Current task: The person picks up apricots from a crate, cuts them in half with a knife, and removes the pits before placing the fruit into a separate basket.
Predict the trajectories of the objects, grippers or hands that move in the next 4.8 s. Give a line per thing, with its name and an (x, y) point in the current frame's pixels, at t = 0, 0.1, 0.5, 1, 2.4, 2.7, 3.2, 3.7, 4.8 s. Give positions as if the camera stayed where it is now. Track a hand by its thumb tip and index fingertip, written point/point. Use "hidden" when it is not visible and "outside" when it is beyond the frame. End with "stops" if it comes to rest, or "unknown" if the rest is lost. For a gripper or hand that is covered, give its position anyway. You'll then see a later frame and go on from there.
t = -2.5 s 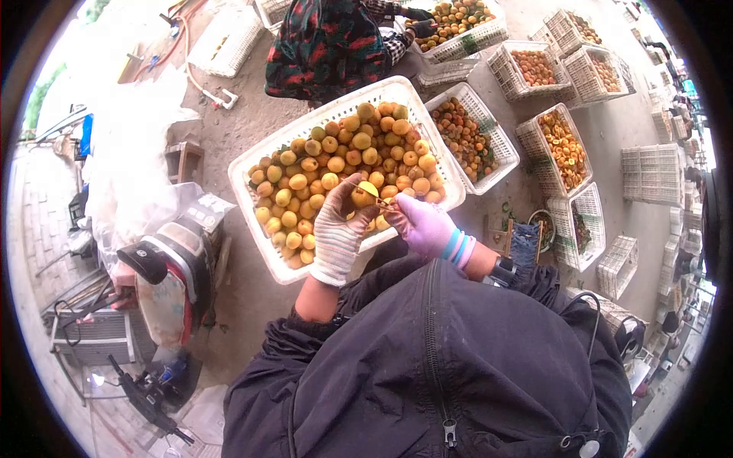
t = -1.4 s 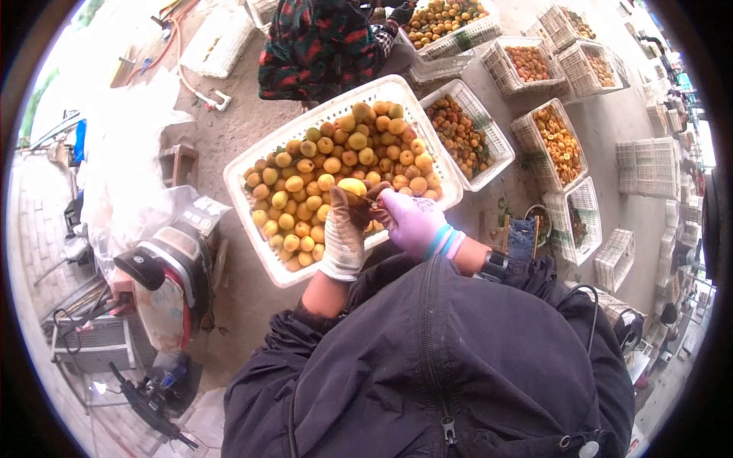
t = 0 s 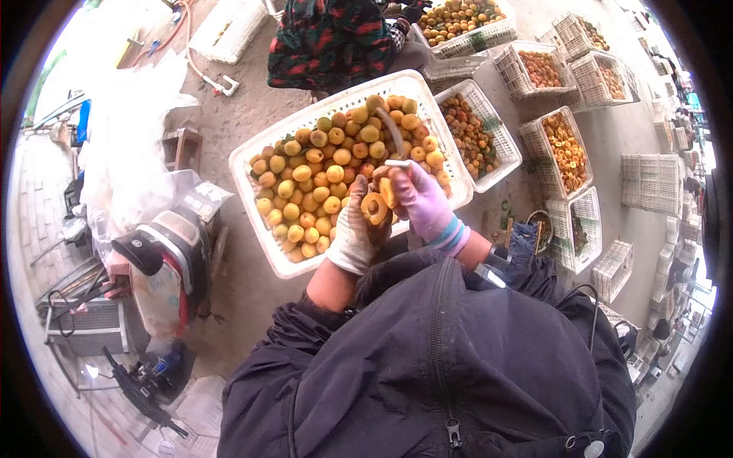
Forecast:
curved knife: (396, 147) (403, 145) (370, 198) (439, 126) (391, 140) (376, 163) (359, 225) (387, 196) (403, 155)
yellow-orange apricot: (379, 202) (382, 198) (369, 204) (373, 203) (368, 189) (354, 191) (357, 195) (367, 203) (370, 193)
left hand: (355, 172)/(383, 169) (350, 169)/(386, 176) (347, 168)/(384, 170) (346, 170)/(386, 176) (360, 170)/(371, 162) (326, 167)/(361, 160) (328, 169)/(364, 169) (346, 168)/(382, 182) (369, 180)/(382, 188)
right hand: (390, 177)/(383, 172) (405, 160)/(387, 165) (374, 204)/(376, 178) (407, 136)/(399, 143) (380, 156)/(383, 156) (390, 177)/(391, 167) (384, 212)/(368, 199) (393, 206)/(381, 189) (397, 174)/(394, 171)

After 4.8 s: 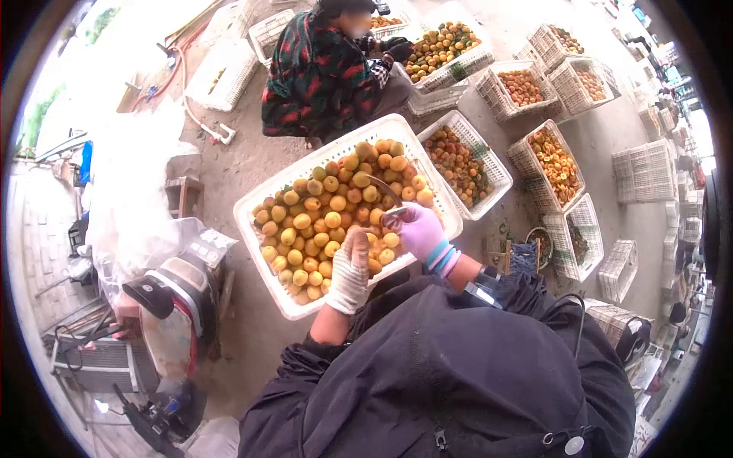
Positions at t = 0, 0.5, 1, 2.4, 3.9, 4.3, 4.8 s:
curved knife: (392, 199) (425, 198) (551, 212) (446, 201) (397, 240) (397, 244) (393, 247)
yellow-orange apricot: (364, 237) (408, 229) (536, 213) hidden hidden hidden hidden
yellow-orange apricot: hidden hidden hidden (337, 215) (382, 234) (380, 236) (376, 235)
left hand: (362, 226)/(375, 231) (430, 248)/(412, 208) (426, 220)/(419, 213) (352, 209)/(335, 200) (390, 240)/(377, 216) (372, 234)/(378, 217) (372, 229)/(374, 220)
right hand: (388, 217)/(385, 214) (414, 209)/(402, 213) (549, 200)/(541, 205) (452, 210)/(441, 214) (409, 248)/(415, 246) (404, 249)/(411, 245) (402, 248)/(409, 245)

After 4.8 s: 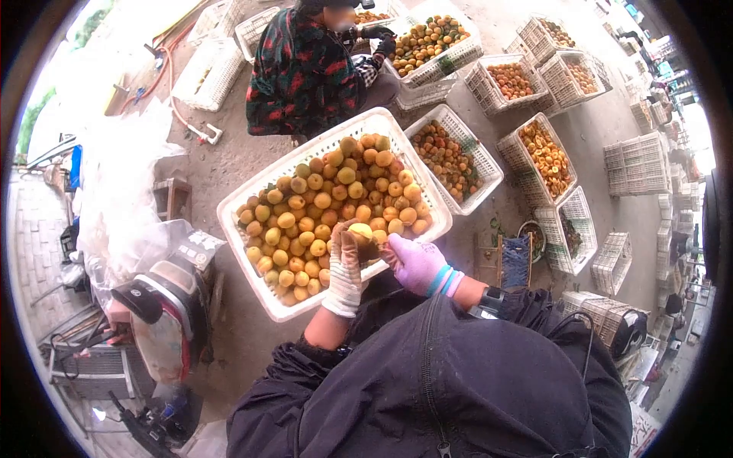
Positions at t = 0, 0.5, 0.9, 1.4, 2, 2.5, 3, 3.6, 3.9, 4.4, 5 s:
curved knife: (378, 245) (368, 244) (382, 211) (364, 236) (348, 225) (377, 194) (390, 187) (395, 190) (400, 196) (453, 203) (586, 142)
yellow-orange apricot: (360, 234) (350, 232) (354, 233) (366, 237) (364, 239) (366, 234) (374, 227) (392, 220) (399, 222) (453, 223) hidden
left hand: (355, 227)/(358, 217) (334, 226)/(368, 223) (343, 224)/(360, 214) (344, 220)/(367, 210) (341, 222)/(374, 224) (332, 215)/(366, 216) (339, 216)/(354, 227) (330, 223)/(314, 217) (339, 212)/(347, 209) (458, 204)/(451, 211) (456, 225)/(439, 214)
right hand: (388, 246)/(395, 242) (389, 250)/(392, 242) (390, 238)/(394, 224) (365, 240)/(370, 226) (363, 253)/(364, 219) (389, 218)/(374, 215) (392, 209)/(379, 207) (389, 217)/(389, 204) (393, 226)/(393, 208) (454, 226)/(453, 212) (580, 146)/(584, 143)

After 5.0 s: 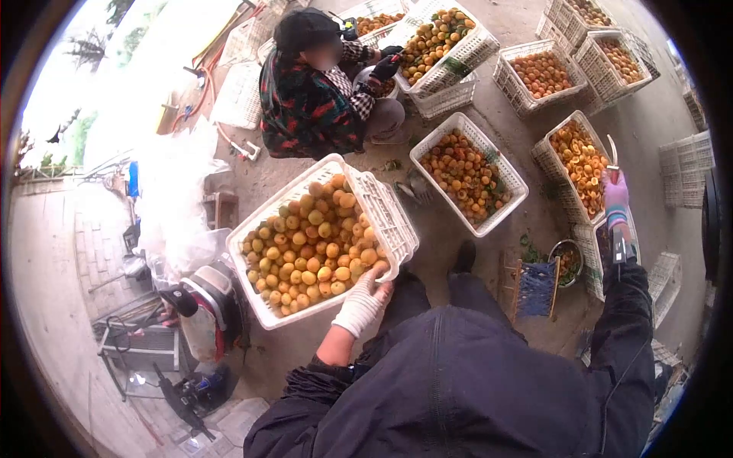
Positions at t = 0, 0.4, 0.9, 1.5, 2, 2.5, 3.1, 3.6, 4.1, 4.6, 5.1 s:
curved knife: (613, 160) (515, 253) (310, 252) (348, 267) (367, 274) (364, 280) (372, 285) (372, 286) (368, 285) (371, 283) (389, 289)
left hand: (391, 278)/(383, 262) (338, 221)/(329, 202) (324, 226)/(323, 210) (325, 251)/(325, 241) (324, 211)/(318, 193) (321, 253)/(322, 241) (337, 220)/(325, 198) (324, 224)/(327, 205) (329, 227)/(337, 211) (336, 224)/(337, 208) (339, 224)/(338, 213)
right hand: (603, 166)/(612, 161) (512, 255)/(514, 250) (332, 265)/(309, 230) (210, 298)/(203, 279) (377, 290)/(385, 281) (375, 297)/(382, 289) (381, 302)/(386, 292) (381, 303)/(387, 292) (379, 303)/(383, 293) (382, 300)/(387, 292) (399, 307)/(403, 297)

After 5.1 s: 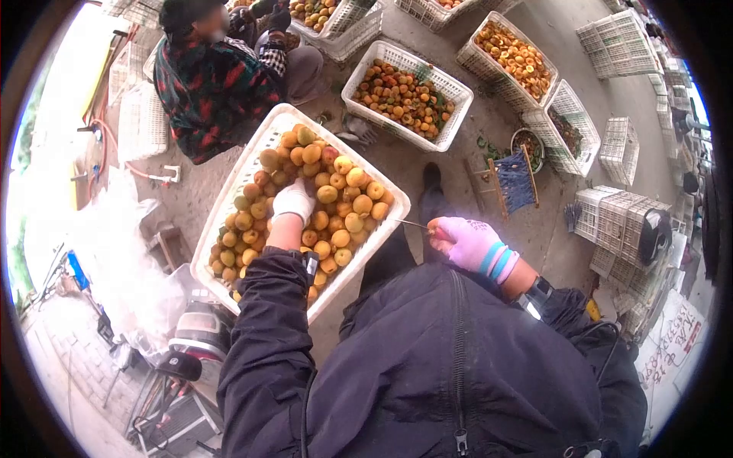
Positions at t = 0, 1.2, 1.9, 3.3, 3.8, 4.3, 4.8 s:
curved knife: (417, 226) (442, 201) (475, 172) (441, 222) (441, 230) (442, 215) (475, 203)
handful of apricots: hidden (301, 189) (417, 92) hidden hidden hidden hidden
left hand: (311, 189)/(304, 178) (315, 196)/(297, 177) (358, 105)/(330, 83) (300, 210)/(292, 200) (294, 167)/(289, 147) (286, 180)/(273, 165) (295, 162)/(283, 146)
right hand: (439, 239)/(437, 227) (464, 214)/(461, 205) (494, 183)/(490, 174) (460, 236)/(460, 226) (458, 242)/(458, 233) (461, 226)/(460, 217) (491, 213)/(489, 204)

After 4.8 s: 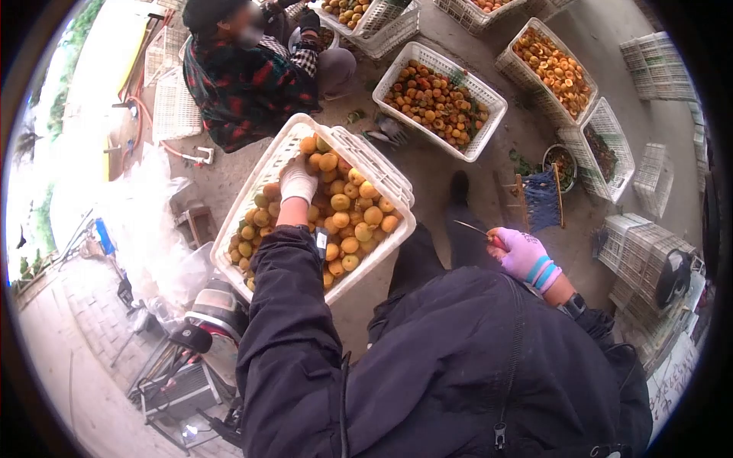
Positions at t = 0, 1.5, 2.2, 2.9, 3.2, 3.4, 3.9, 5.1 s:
curved knife: (480, 231) (452, 204) (323, 237) (316, 262) (329, 262) (322, 260) (327, 263) (322, 254)
yellow-green apricot: hidden (298, 188) (300, 253) (300, 264) (315, 261) (315, 260) (313, 258) (302, 266)
left hand: (314, 166)/(304, 149) (299, 193)/(297, 177) (306, 259)/(293, 232) (309, 266)/(292, 245) (311, 263)/(307, 239) (321, 262)/(312, 237) (306, 260)/(313, 236) (285, 267)/(305, 250)
right hand: (494, 243)/(495, 234) (463, 227)/(462, 216) (335, 251)/(342, 245) (331, 272)/(339, 262) (341, 270)/(351, 263) (341, 269)/(351, 262) (342, 270)/(348, 263) (328, 277)/(332, 259)

